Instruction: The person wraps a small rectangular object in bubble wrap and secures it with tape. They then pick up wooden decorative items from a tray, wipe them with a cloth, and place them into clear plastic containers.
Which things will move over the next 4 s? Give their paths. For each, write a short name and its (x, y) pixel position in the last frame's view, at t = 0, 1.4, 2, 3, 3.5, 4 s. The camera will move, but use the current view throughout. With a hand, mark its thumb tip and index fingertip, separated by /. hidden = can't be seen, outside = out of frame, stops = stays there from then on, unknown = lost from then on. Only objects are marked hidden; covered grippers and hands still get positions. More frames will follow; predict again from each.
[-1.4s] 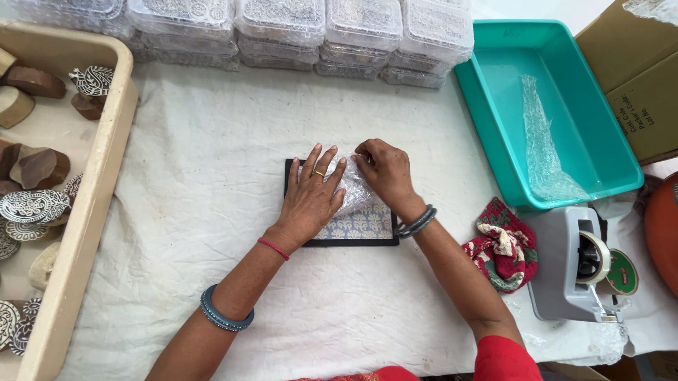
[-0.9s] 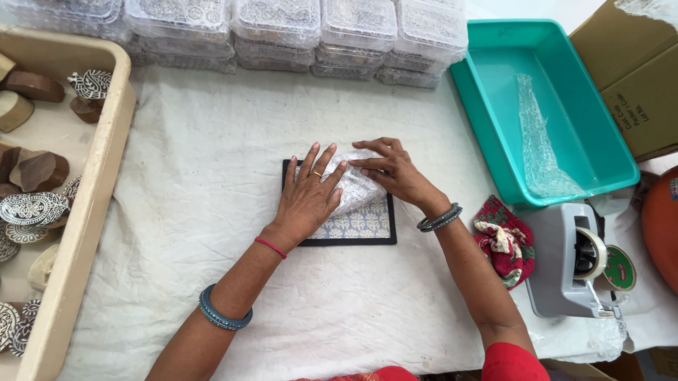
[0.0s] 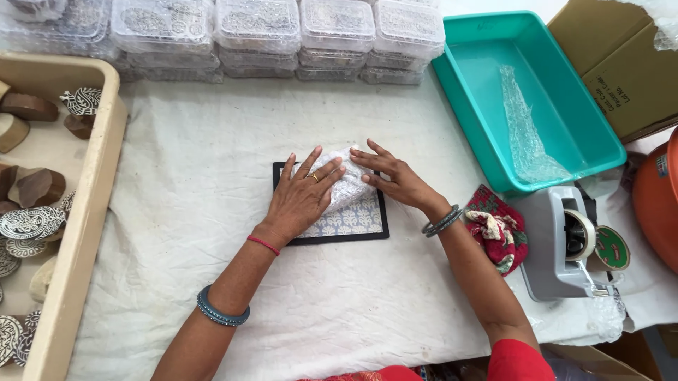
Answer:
left hand: (332, 192)/(345, 173) (335, 194)/(323, 154) (332, 196)/(345, 159) (339, 197)/(335, 158) (339, 199)/(337, 160) (340, 197)/(342, 163)
right hand: (362, 181)/(351, 157) (363, 178)/(346, 153) (352, 184)/(341, 141) (350, 183)/(346, 136) (351, 187)/(345, 168) (347, 187)/(343, 170)

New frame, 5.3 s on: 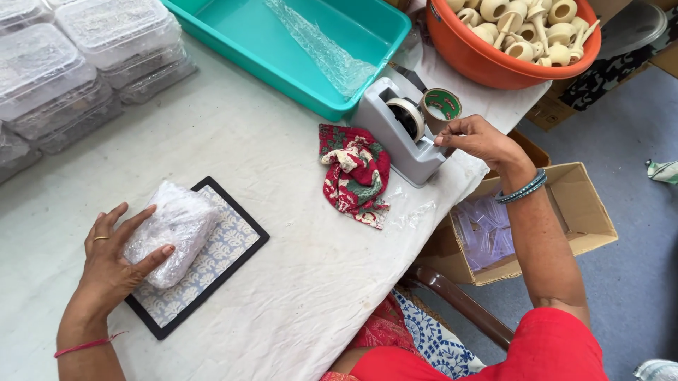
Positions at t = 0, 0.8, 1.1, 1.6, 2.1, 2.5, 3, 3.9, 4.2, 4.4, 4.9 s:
bubble-wrapped clear plastic box: (172, 233) (172, 234) (171, 236) (167, 237) (180, 223) (185, 225) (174, 234) (181, 227) stops
strip of clear tape: (430, 135) (449, 145) (455, 152) (454, 156) (470, 154) (370, 179) (166, 229) (191, 206) (195, 201) (197, 201) hidden
left hand: (177, 253)/(154, 213) (179, 254)/(153, 215) (175, 257)/(150, 218) (172, 261)/(144, 221) (184, 245)/(158, 204) (201, 244)/(173, 199) (200, 245)/(172, 200) (201, 243)/(174, 197) (203, 245)/(176, 199) (202, 245)/(177, 199) (197, 242)/(171, 196)
right hand: (438, 142)/(437, 146) (461, 141)/(458, 147) (470, 161)/(469, 163) (463, 168)/(463, 173) (487, 168)/(493, 173) (415, 193)/(425, 182) (173, 243)/(183, 226) (200, 212)/(201, 201) (206, 206)/(207, 197) (207, 210)/(209, 190) (196, 175)/(200, 144)

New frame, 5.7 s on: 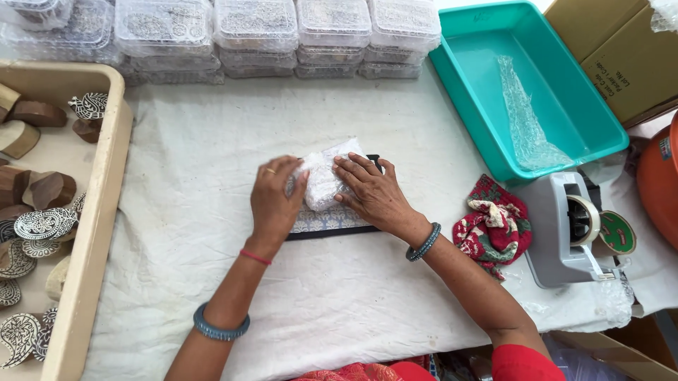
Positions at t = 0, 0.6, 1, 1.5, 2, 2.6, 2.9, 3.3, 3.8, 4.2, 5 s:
strip of clear tape: hidden hidden hidden hidden hidden hidden hidden (592, 254) (623, 265) (614, 286) (437, 212)
left hand: (311, 174)/(301, 163) (327, 188)/(323, 176) (320, 189)/(322, 169) (331, 193)/(339, 159) (331, 194)/(340, 159) (324, 184)/(329, 165) (318, 193)/(333, 167) (319, 191)/(335, 165) (319, 193)/(337, 166) (317, 193)/(335, 165) (329, 202)/(337, 164)
right hand: (338, 199)/(336, 169) (338, 191)/(339, 176) (349, 181)/(343, 145) (355, 154)/(344, 127) (347, 148)/(341, 131) (419, 191)/(418, 182) (617, 253)/(618, 248) (601, 264)/(592, 263) (645, 278)/(640, 285) (622, 303)/(610, 311) (565, 261)/(578, 259)

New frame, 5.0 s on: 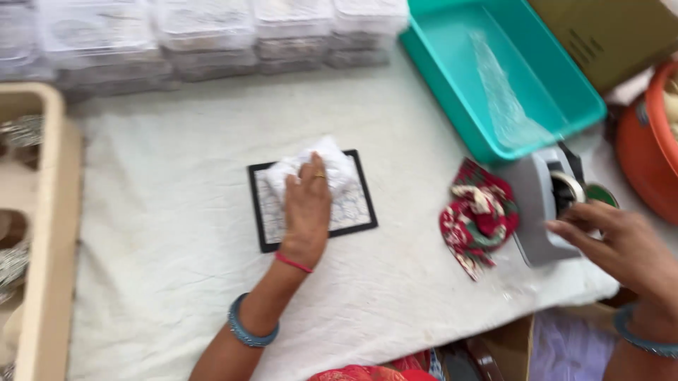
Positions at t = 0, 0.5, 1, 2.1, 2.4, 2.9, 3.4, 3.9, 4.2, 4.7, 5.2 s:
bubble-wrapped clear plastic box: (311, 175) (312, 177) (311, 177) (308, 175) (308, 176) (312, 172) (305, 176) (305, 181) (306, 177) (308, 181) (312, 193)
strip of clear tape: (422, 193) (291, 153) (299, 152) (312, 146) (312, 147) (327, 141) hidden hidden hidden hidden hidden
left hand: (312, 194)/(317, 154) (309, 195)/(309, 182) (308, 198)/(307, 188) (306, 204)/(311, 179) (304, 202)/(312, 174) (304, 200)/(313, 175) (300, 187)/(304, 166) (286, 190)/(281, 172) (273, 190)/(260, 180) (269, 186)/(270, 184) (311, 238)/(273, 168)
right hand: (550, 229)/(562, 226) (289, 162)/(314, 155) (299, 160)/(318, 150) (314, 150)/(320, 143) (314, 152)/(321, 144) (323, 154)/(339, 133) (324, 175)/(313, 153) (323, 178)/(314, 155) (346, 152)/(345, 145) (352, 187)/(340, 167) (339, 232)/(324, 160)

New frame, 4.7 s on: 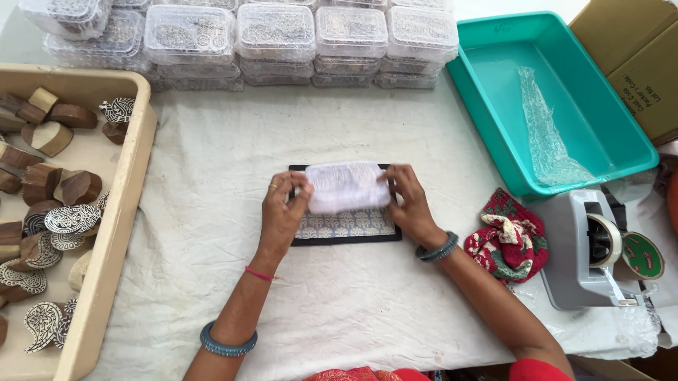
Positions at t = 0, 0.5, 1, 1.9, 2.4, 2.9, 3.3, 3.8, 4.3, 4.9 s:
bubble-wrapped clear plastic box: (345, 187) (347, 199) (345, 198) (341, 199) (338, 202) (333, 199) (338, 197) (295, 164) (232, 100) outside
left hand: (310, 186)/(311, 185) (340, 240)/(315, 171) (338, 240)/(318, 173) (336, 242)/(318, 164) (335, 238)/(319, 177) (337, 240)/(320, 163) (336, 237)/(316, 158) (317, 195)/(250, 147) (240, 183)/(177, 166) (265, 186)/(241, 166)
right hand: (385, 199)/(377, 178) (367, 239)/(362, 171) (368, 237)/(363, 173) (364, 239)/(351, 172) (361, 238)/(348, 175) (353, 236)/(335, 170) (357, 233)/(344, 157) (317, 150)/(319, 148) (257, 93)/(257, 98) outside

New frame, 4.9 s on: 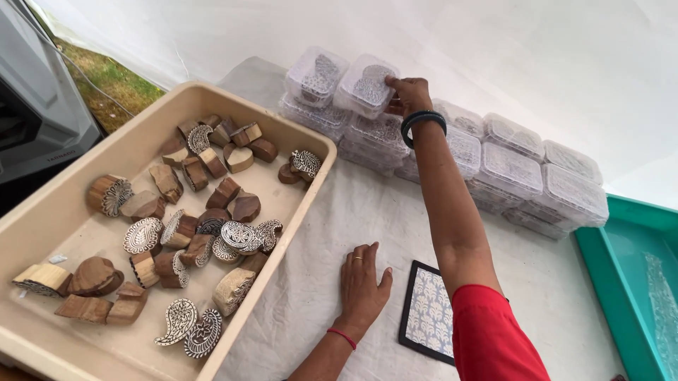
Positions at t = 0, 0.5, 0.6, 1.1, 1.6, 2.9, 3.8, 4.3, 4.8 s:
bubble-wrapped clear plastic box: (368, 85) (405, 74) (401, 76) (402, 80) (398, 81) (352, 173) (342, 171) stops
clear plastic box of carved blocks: (316, 74) (316, 74) (316, 74) (316, 74) (316, 74) (316, 74) (316, 74) (312, 60) (355, 54)
bubble-wrapped box of carved blocks: (315, 112) (315, 112) (315, 112) (315, 112) (315, 112) (315, 112) (315, 112) (315, 112) (325, 88)
left hand: (388, 271)/(375, 244) (389, 273)/(380, 250) (389, 274)/(381, 253) (389, 272)/(383, 256) (389, 273)/(384, 257) (385, 269)/(380, 253) (386, 268)/(382, 253) (391, 267)/(383, 259) (384, 250)/(375, 227)
right hand: (387, 75)/(390, 85) (423, 76)/(419, 81) (419, 77)/(415, 82) (426, 85)/(430, 96) (396, 108)/(413, 62) (356, 196)/(370, 167) (321, 111)/(348, 83) (285, 76)/(327, 53) (344, 71)/(370, 56)

